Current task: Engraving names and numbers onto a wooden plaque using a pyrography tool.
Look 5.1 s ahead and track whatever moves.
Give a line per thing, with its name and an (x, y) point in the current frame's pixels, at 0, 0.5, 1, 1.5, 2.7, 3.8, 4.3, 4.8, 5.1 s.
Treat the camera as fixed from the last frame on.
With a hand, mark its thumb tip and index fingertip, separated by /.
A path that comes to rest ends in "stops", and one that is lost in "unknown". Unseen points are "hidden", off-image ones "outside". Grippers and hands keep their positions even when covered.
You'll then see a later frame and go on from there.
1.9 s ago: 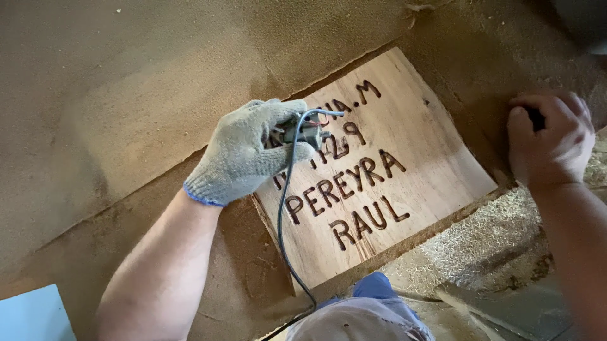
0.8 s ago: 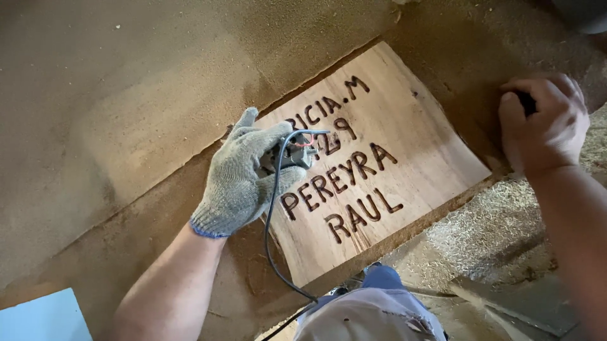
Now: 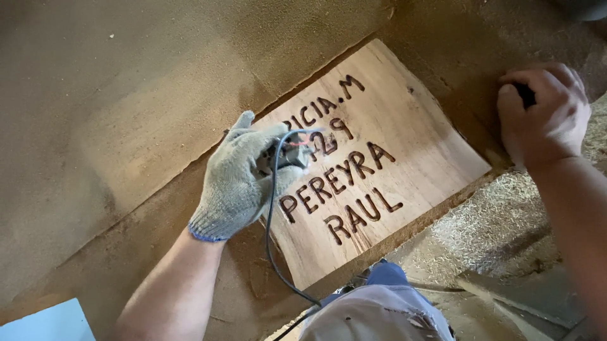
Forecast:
corded pyrography tool: (287, 155) (281, 145) (279, 148) (277, 143) (248, 173) (261, 170) (255, 162) (260, 164) (248, 163)
left hand: (304, 168)/(299, 137) (298, 149)/(291, 131) (291, 162)/(275, 123) (287, 159)/(270, 120) (262, 184)/(250, 147) (274, 185)/(251, 144) (264, 179)/(243, 139) (273, 181)/(249, 137) (255, 180)/(234, 141)

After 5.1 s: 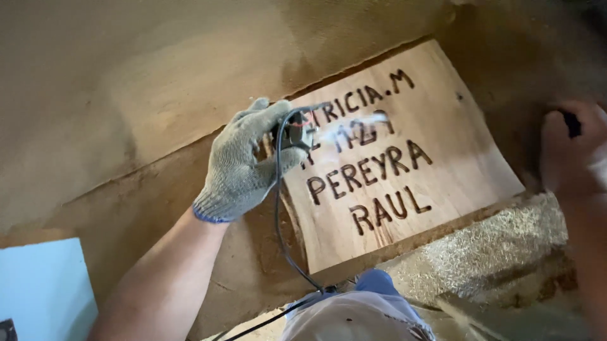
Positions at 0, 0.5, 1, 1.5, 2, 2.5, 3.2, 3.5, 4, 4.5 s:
corded pyrography tool: (295, 134) (289, 133) (299, 144) (299, 154) (295, 139) (296, 141) (298, 147) (294, 146) (288, 142) (297, 150)
left hand: (298, 152)/(285, 108) (295, 148)/(285, 109) (309, 159)/(295, 118) (308, 172)/(303, 129) (301, 154)/(289, 112) (304, 155)/(293, 111) (314, 163)/(313, 143) (306, 160)/(301, 130) (297, 156)/(292, 122) (314, 162)/(314, 137)

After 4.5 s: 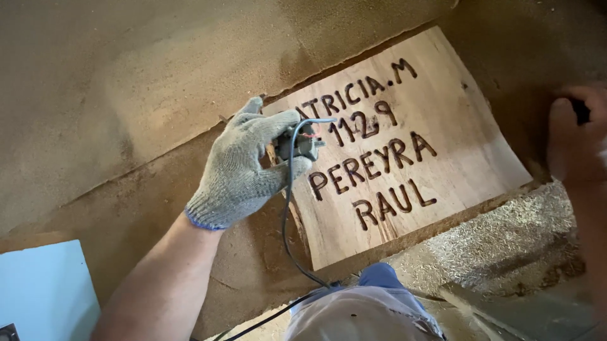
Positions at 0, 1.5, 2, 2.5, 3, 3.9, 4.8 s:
corded pyrography tool: (297, 146) (291, 151) (283, 136) (275, 129) (321, 141) (449, 127) (452, 137)
left hand: (315, 157)/(315, 132) (301, 164)/(302, 128) (292, 151)/(284, 106) (284, 140)/(284, 116) (325, 162)/(325, 114) (482, 136)/(439, 91) (468, 144)/(447, 110)
right hand: (564, 102)/(560, 94) (563, 105)/(558, 96) (564, 103)/(559, 92) (564, 103)/(560, 94) (567, 102)/(560, 94) (573, 110)/(564, 105) (467, 109)/(465, 98)

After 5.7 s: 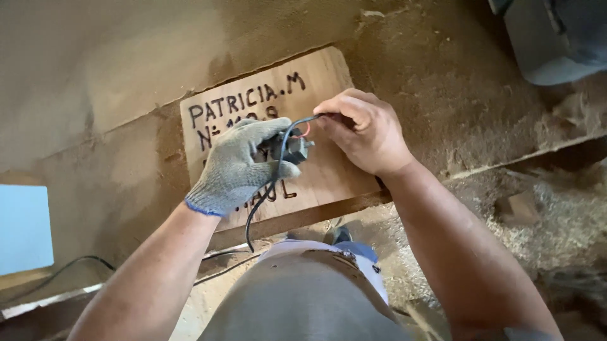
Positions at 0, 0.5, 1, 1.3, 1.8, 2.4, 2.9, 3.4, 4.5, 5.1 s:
corded pyrography tool: (288, 149) (290, 146) (286, 135) (284, 133) (294, 144) (289, 139) (282, 131) (281, 136) (278, 148) (282, 150)
left hand: (302, 170)/(290, 121) (305, 173)/(293, 123) (307, 169)/(291, 118) (303, 166)/(286, 114) (304, 146)/(288, 118) (301, 145)/(283, 116) (303, 145)/(288, 115) (304, 147)/(284, 116) (295, 164)/(278, 126) (298, 170)/(282, 129)
right hand: (319, 119)/(316, 109) (323, 118)/(319, 110) (326, 116)/(323, 107) (329, 115)/(324, 106) (329, 112)/(324, 105) (329, 114)/(323, 108) (332, 112)/(326, 108) (343, 100)/(337, 96) (346, 98)/(338, 95) (348, 95)/(339, 95)

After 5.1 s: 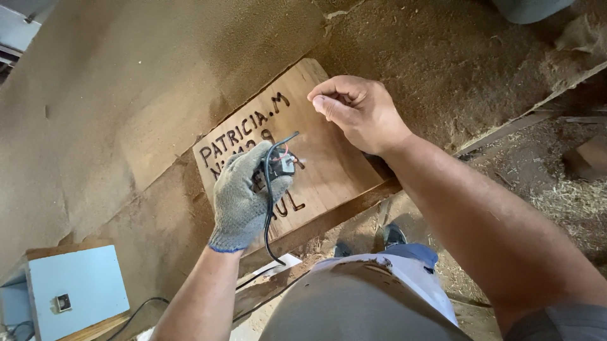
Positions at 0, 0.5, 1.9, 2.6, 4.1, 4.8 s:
corded pyrography tool: (278, 166) (273, 160) (285, 161) (250, 158) (259, 167) (258, 156)
left hand: (297, 181)/(274, 147) (299, 178)/(276, 140) (302, 183)/(281, 139) (263, 164)/(251, 145) (273, 182)/(247, 152) (267, 165)/(244, 142)

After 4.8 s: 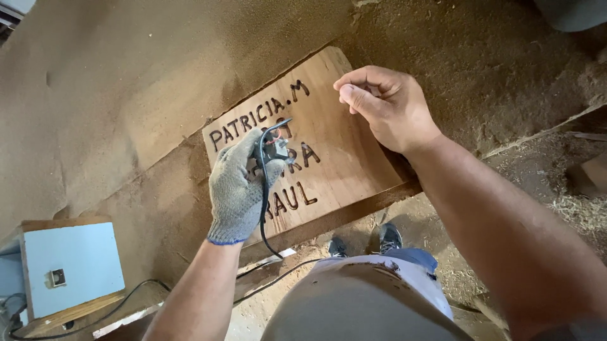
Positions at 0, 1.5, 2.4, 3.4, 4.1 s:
corded pyrography tool: (273, 150) (279, 170) (262, 167) (263, 160) (266, 157)
left hand: (282, 160)/(259, 133) (290, 187)/(268, 141) (277, 173)/(262, 151) (276, 163)/(257, 139) (271, 160)/(261, 136)

